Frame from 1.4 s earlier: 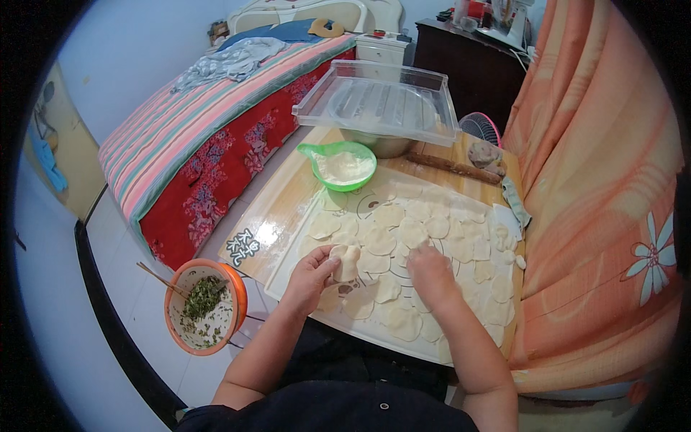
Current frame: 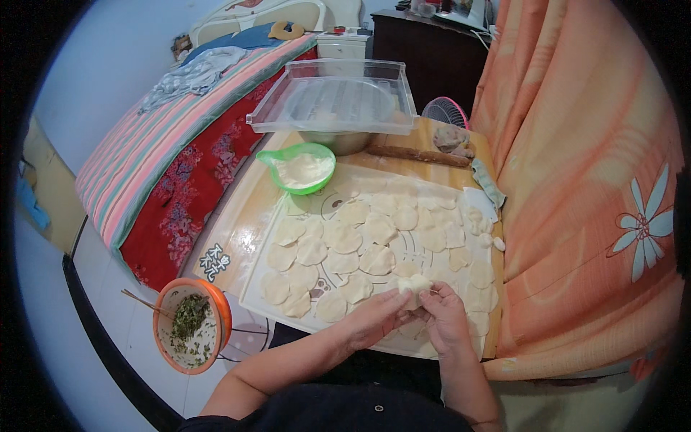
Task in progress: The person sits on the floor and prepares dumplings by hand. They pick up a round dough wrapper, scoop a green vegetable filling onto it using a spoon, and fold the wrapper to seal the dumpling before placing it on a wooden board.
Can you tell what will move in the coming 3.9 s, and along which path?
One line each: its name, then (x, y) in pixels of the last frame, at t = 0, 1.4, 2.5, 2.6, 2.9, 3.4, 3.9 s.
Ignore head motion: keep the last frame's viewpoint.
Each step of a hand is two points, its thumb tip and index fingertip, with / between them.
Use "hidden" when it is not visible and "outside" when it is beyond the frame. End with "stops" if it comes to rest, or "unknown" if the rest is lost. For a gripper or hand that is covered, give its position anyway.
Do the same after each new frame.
round dough wrapper: (409, 288) (333, 292) (378, 272) (378, 270) (379, 269) (379, 283) (398, 277)
round dough wrapper: (421, 283) (410, 245) hidden hidden hidden hidden hidden
left hand: (408, 289)/(423, 287) (326, 285)/(343, 282) (296, 179)/(293, 186) (296, 179)/(294, 186) (295, 185)/(286, 183) (258, 215)/(259, 209) (295, 278)/(286, 257)
right hand: (422, 292)/(422, 284) (414, 244)/(414, 235) (386, 266)/(374, 259) (386, 265)/(375, 258) (384, 265)/(374, 256) (383, 271)/(376, 264) (400, 267)/(393, 260)

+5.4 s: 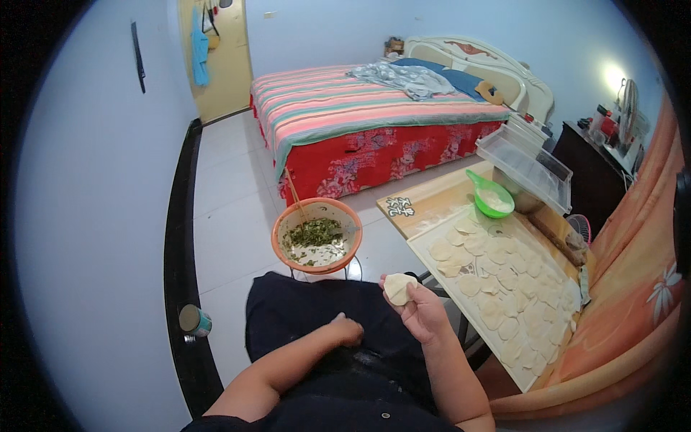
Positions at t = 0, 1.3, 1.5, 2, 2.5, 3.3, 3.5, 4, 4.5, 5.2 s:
green plastic flour scoop: (492, 199) (492, 199) (492, 199) (492, 199) (494, 199) (566, 257) stops
round dough wrapper: (399, 288) (309, 270) (301, 271) (305, 264) (339, 265) (366, 272) (398, 271) (438, 228) (443, 220) (441, 218)
round dough wrapper: hidden hidden hidden hidden hidden hidden hidden (472, 247) (469, 249) (528, 271)
left hand: (357, 338)/(358, 335) (301, 263)/(312, 260) (295, 264)/(305, 261) (302, 256)/(312, 253) (334, 256)/(344, 255) (364, 264)/(372, 264) (396, 262)/(406, 262) (432, 217)/(446, 221) (437, 208)/(450, 212) (434, 207)/(448, 209)
right hand: (410, 279)/(391, 275) (356, 281)/(359, 282) (363, 288)/(367, 287) (380, 257)/(385, 257) (491, 222)/(493, 217) (560, 276)/(564, 273) (560, 277)/(565, 272) (486, 251)/(488, 244) (468, 251)/(474, 245) (530, 266)/(530, 265)

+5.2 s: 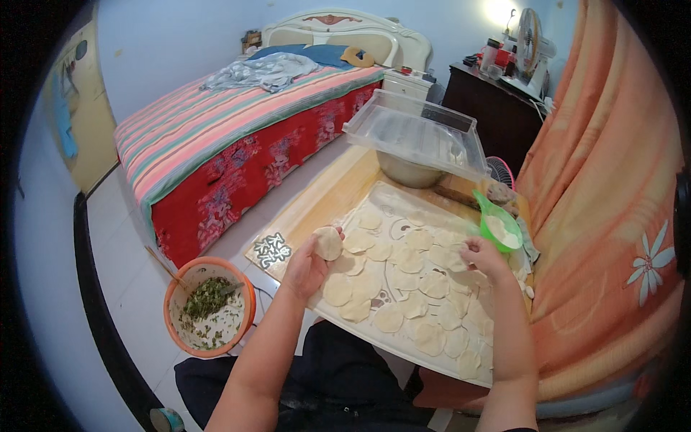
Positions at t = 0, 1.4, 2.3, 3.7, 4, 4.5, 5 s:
round dough wrapper: (327, 243) (309, 259) (312, 260) (312, 257) (310, 257) (311, 263) (300, 280)
round dough wrapper: (369, 219) (394, 223) hidden hidden hidden hidden hidden
round dough wrapper: (349, 264) (349, 264) (349, 264) (349, 261) (363, 260) hidden hidden
left hand: (313, 233)/(333, 228) (306, 251)/(313, 244) (310, 252)/(318, 245) (310, 250)/(317, 244) (308, 251)/(316, 244) (305, 253)/(314, 247) (296, 268)/(302, 259)
right hand: (458, 252)/(457, 248) (398, 211)/(401, 208) (362, 241)/(369, 234) (355, 255)/(358, 246) (362, 264)/(363, 258) (361, 279)/(364, 263) (337, 283)/(341, 271)

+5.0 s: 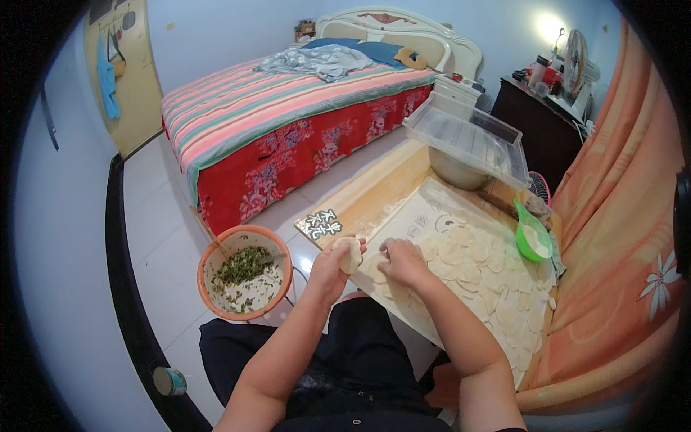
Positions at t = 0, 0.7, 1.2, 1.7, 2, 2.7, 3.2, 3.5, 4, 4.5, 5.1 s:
round dough wrapper: (348, 255) (324, 270) (293, 275) (233, 284) (203, 273) (213, 270) (214, 272) (213, 273) (210, 276) (212, 278) (215, 282)
flat metal filling spatula: (273, 259) (273, 259) (273, 259) (267, 258) (272, 260) (268, 265) (261, 282) (263, 292) (262, 291) (266, 302) (258, 269)
left hand: (346, 243)/(353, 236) (317, 256)/(327, 249) (286, 268)/(292, 256) (226, 278)/(234, 271) (194, 269)/(203, 260) (204, 265)/(212, 256) (206, 267)/(215, 259) (204, 268)/(214, 261) (200, 272)/(210, 264) (202, 274)/(212, 266) (204, 278)/(214, 271)
right hand: (380, 264)/(385, 254) (388, 265)/(388, 256) (318, 274)/(323, 253) (262, 271)/(261, 266) (281, 268)/(277, 263) (269, 264)/(273, 263) (269, 280)/(273, 281) (269, 289)/(271, 290) (273, 291)/(276, 291) (276, 296)/(277, 297) (274, 262)/(273, 265)

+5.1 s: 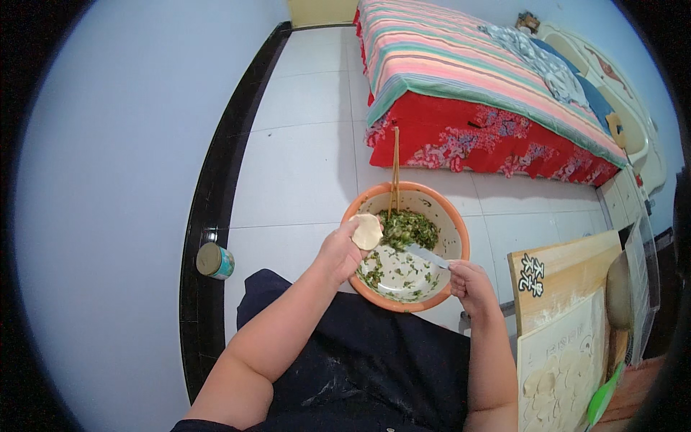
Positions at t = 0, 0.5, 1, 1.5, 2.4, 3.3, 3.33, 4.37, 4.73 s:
round dough wrapper: (365, 231) (382, 229) (384, 231) (386, 230) (399, 245) (394, 246) (394, 246) (414, 261) (420, 264)
flat metal filling spatula: (426, 255) (408, 243) (417, 243) (433, 243) (436, 253) (432, 253) (432, 253) hidden hidden
left hand: (356, 219)/(371, 218) (364, 209)/(389, 208) (366, 212)/(392, 214) (368, 210)/(392, 210) (375, 213)/(410, 226) (375, 221)/(405, 229) (376, 222)/(406, 230) (408, 243)/(427, 249) (420, 249)/(436, 251)
right hand: (452, 265)/(446, 266) (433, 280)/(426, 261) (448, 266)/(442, 259) (467, 259)/(463, 255) (479, 256)/(467, 251) (446, 250)/(456, 238) (448, 251)/(461, 237) (424, 285)/(421, 276) (433, 268)/(437, 264)

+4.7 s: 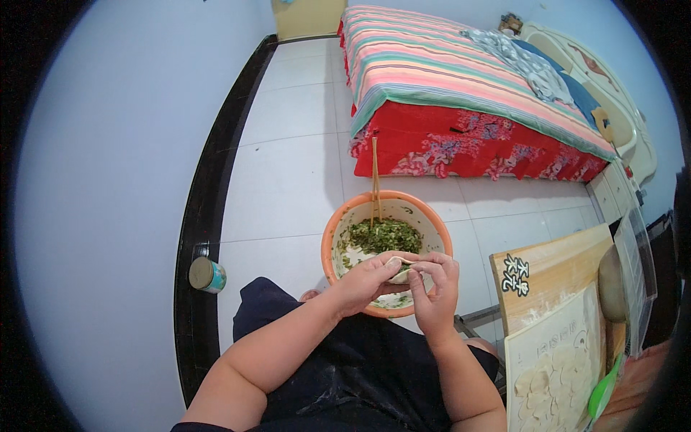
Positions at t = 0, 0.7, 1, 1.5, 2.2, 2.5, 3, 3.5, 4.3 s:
round dough wrapper: (399, 270) (406, 264) (408, 267) (403, 266) (405, 270) (403, 273) (402, 276) (405, 277) (405, 286)
left hand: (398, 255)/(415, 256) (405, 271)/(410, 245) (408, 279)/(412, 251) (404, 276)/(407, 253) (405, 279)/(410, 256) (405, 283)/(412, 261) (404, 286)/(410, 260) (404, 289)/(407, 263) (406, 294)/(412, 265)
right hand: (412, 273)/(416, 269) (419, 279)/(430, 258) (415, 278)/(423, 264) (421, 275)/(426, 265) (421, 277)/(425, 266) (420, 280)/(424, 269) (421, 280)/(424, 270) (423, 281)/(424, 272) (420, 286)/(422, 281)

